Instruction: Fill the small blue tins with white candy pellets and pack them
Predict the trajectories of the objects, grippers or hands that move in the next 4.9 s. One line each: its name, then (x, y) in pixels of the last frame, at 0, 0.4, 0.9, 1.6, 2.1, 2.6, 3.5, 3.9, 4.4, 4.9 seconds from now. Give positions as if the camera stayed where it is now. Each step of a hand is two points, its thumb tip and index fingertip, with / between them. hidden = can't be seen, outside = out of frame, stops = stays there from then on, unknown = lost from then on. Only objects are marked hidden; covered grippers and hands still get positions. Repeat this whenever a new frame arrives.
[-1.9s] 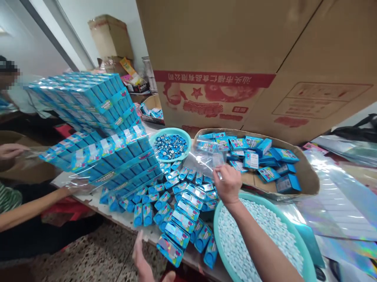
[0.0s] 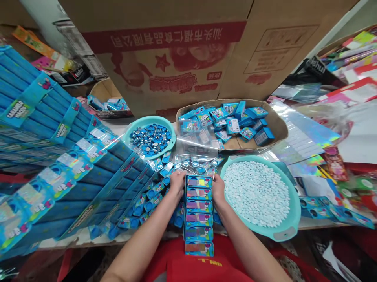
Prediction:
display tray of blue tins: (199, 214) (199, 214) (199, 206) (200, 208) (200, 208) (198, 204) (199, 205) (196, 199) stops
left hand: (187, 170)/(185, 174) (185, 176)/(183, 183) (185, 173)/(187, 171) (188, 167)/(192, 168) (187, 184)/(192, 181) (183, 179)/(184, 178) (184, 183)/(183, 189) (183, 177)/(182, 175) (183, 186)/(185, 185) (182, 182)/(180, 175)
right hand: (206, 174)/(208, 179) (209, 179)/(212, 185) (214, 176)/(214, 172) (213, 171)/(212, 172) (213, 180)/(214, 187) (210, 185)/(209, 181) (214, 185)/(209, 187) (209, 180)/(207, 178) (212, 188)/(208, 188) (209, 188)/(207, 188)

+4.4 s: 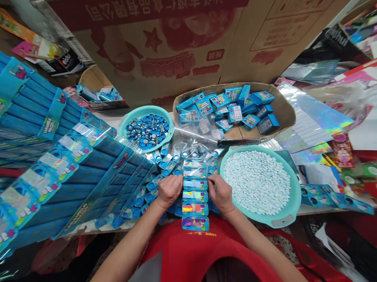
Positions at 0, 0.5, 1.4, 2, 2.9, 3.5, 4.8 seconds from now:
display tray of blue tins: (195, 196) (195, 194) (197, 197) (195, 196) (199, 179) (197, 175) (182, 185)
clear plastic sleeve: (195, 155) (195, 154) (195, 156) (193, 165) (199, 171) (199, 170) (183, 182)
left hand: (181, 179)/(183, 178) (181, 175)/(178, 168) unknown
right hand: (210, 180)/(206, 180) (208, 180)/(206, 180) (210, 174)/(206, 176) (212, 201)/(203, 196) (206, 210)/(204, 219) (195, 214)/(194, 219) (197, 152)/(206, 157)

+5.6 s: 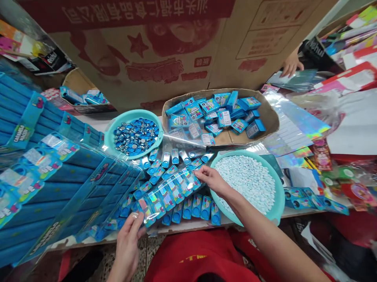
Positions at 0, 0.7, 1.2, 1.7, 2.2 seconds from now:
display tray of blue tins: (169, 195) (171, 193) (169, 193) (161, 198) (162, 198)
clear plastic sleeve: (170, 192) (172, 190) (170, 190) (162, 195) (163, 195)
left hand: (144, 214)/(143, 215) (143, 215)/(143, 220) (139, 217)/(141, 216) (130, 208)/(139, 203) unknown
right hand: (194, 173)/(200, 177) (193, 170)/(200, 176) (199, 166)/(200, 173) (195, 174)/(194, 171) (196, 165)/(197, 173)

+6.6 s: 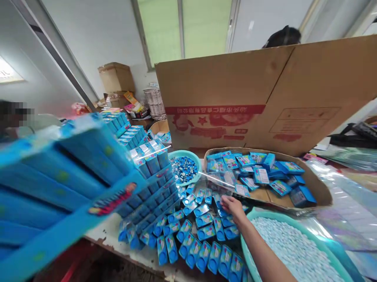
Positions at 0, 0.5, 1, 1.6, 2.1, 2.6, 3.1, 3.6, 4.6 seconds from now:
display tray of blue tins: (146, 182) (186, 229) (210, 246) (208, 244) (208, 244) (208, 244) (208, 244) (208, 244) (211, 247)
clear plastic sleeve: (219, 184) (219, 194) (220, 189) (234, 179) (239, 173) (232, 171) (224, 178) (228, 165) (221, 192)
right hand: (219, 194)/(222, 197) (231, 193)/(233, 202) (239, 181)/(238, 187) (251, 175)/(248, 175) (244, 164)/(247, 171) (241, 166)/(247, 179) (237, 181)/(245, 183) (247, 169)/(251, 165) (227, 208)/(227, 212)

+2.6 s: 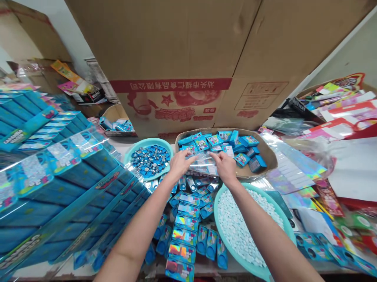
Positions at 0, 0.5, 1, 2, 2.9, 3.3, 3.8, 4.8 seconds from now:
display tray of blue tins: (184, 237) (184, 237) (184, 237) (188, 239) (186, 232) stops
clear plastic sleeve: (201, 163) (194, 171) (197, 157) (192, 186) (195, 182) (197, 183) (197, 186) (190, 183)
left hand: (196, 158)/(192, 156) (180, 164)/(180, 165) (178, 154)/(176, 148) (180, 190)/(178, 193) (178, 192)/(179, 192) (179, 191)/(181, 192) (178, 208)/(182, 205) (178, 202)/(180, 203)
right hand: (211, 151)/(217, 163) (208, 166)/(215, 166) (217, 153)/(220, 148) (200, 194)/(201, 198) (202, 194)/(199, 194) (200, 194)/(199, 193) (204, 209)/(201, 213) (202, 204)/(201, 210)

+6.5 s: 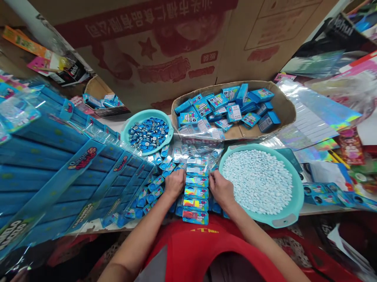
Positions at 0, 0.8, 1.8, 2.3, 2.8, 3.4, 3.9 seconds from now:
display tray of blue tins: (196, 190) (203, 195) (194, 194) (196, 186) (194, 186) (193, 183) (190, 188)
clear plastic sleeve: (197, 152) (199, 159) (188, 167) (193, 165) (192, 167) (192, 167) (188, 176)
left hand: (184, 172)/(183, 177) (187, 187)/(183, 194) (181, 198)/(178, 206) (181, 193)/(183, 192) (182, 195)/(182, 199) (181, 197)/(181, 200) (177, 220)/(178, 207)
right hand: (210, 175)/(210, 179) (211, 172)/(202, 175) (207, 190)/(209, 197) (210, 192)/(209, 195) (209, 192)/(213, 199) (208, 194)/(212, 201) (211, 211)/(211, 213)

